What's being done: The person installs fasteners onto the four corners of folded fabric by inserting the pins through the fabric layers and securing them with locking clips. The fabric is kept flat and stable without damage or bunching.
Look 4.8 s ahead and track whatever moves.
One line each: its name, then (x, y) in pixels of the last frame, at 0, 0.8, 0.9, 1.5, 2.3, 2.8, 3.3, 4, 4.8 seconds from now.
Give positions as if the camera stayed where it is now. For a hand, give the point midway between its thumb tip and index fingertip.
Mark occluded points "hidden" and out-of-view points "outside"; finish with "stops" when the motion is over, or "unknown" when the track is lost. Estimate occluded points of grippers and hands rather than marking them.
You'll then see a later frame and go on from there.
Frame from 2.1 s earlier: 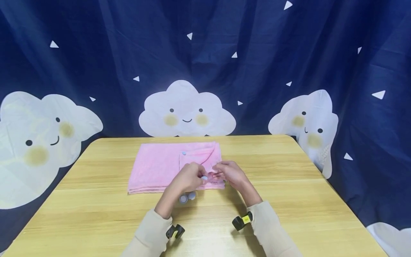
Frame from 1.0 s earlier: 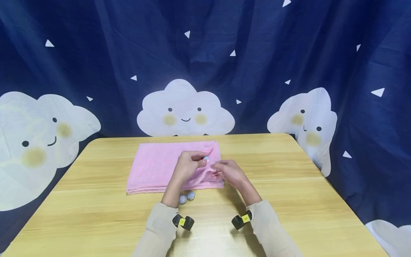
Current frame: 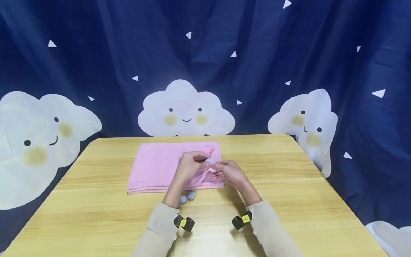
pale blue fastener cap: (209, 161) (211, 162) (211, 163) (212, 166) (213, 164) (213, 164) (212, 165) (203, 157) (189, 152)
left hand: (209, 161) (207, 162) (208, 162) (209, 164) (207, 172) (206, 172) (206, 168) (200, 162) (188, 156)

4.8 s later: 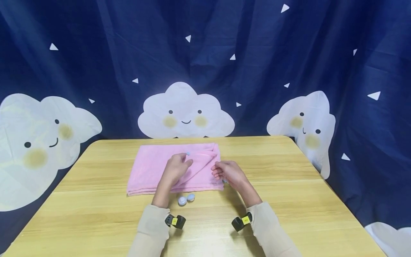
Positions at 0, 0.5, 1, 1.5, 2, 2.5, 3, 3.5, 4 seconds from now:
left hand: (188, 157) (197, 160) (209, 181) (204, 186) (202, 184) (200, 177) (200, 178) (208, 173) (208, 171)
right hand: (212, 167) (213, 166) (214, 166) (213, 166) (213, 167) (211, 177) (215, 173) (215, 171) (216, 168)

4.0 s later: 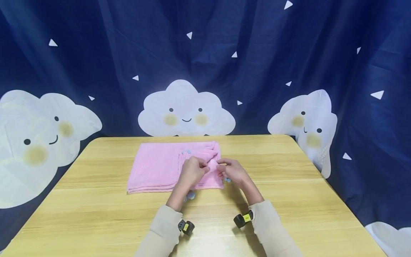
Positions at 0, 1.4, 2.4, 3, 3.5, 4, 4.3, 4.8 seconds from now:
small fastener pin: (228, 180) (229, 180) (230, 180) (222, 171) hidden hidden hidden hidden
right hand: (216, 167) (228, 180) (231, 185) (221, 172) (212, 171) stops

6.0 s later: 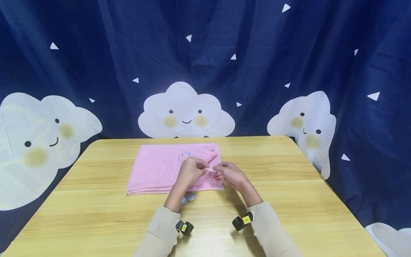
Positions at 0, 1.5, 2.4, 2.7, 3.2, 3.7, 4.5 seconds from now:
pale blue fastener cap: (191, 197) (191, 197) (193, 197) (194, 195) hidden hidden (206, 159)
left hand: (206, 170) (197, 181) (190, 199) (192, 198) (191, 196) (202, 175) (206, 160)

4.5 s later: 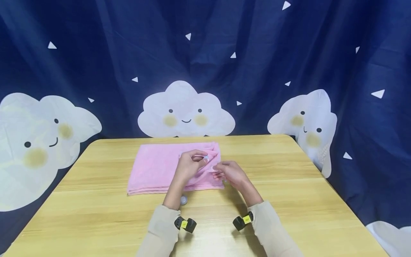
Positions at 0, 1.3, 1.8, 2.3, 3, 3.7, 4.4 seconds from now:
pale blue fastener cap: (206, 158) (210, 162) (211, 163) (213, 167) (213, 167) (212, 164) (208, 161)
left hand: (206, 159) (209, 163) (209, 163) (210, 165) (209, 167) (208, 173) (204, 164)

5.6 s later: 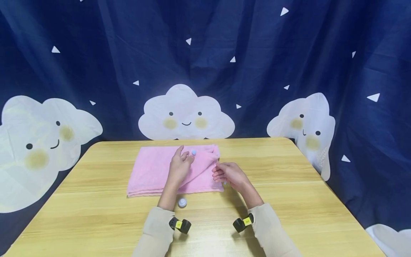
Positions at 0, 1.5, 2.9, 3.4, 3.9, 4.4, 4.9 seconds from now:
small fastener pin: (224, 184) (224, 184) (224, 184) (224, 184) (224, 184) (224, 183) (222, 175)
left hand: (186, 150) (209, 192) (206, 174) (208, 173) (205, 171) stops
right hand: (213, 169) (216, 167) (215, 171) (216, 169) (222, 178) (222, 186) (221, 177)

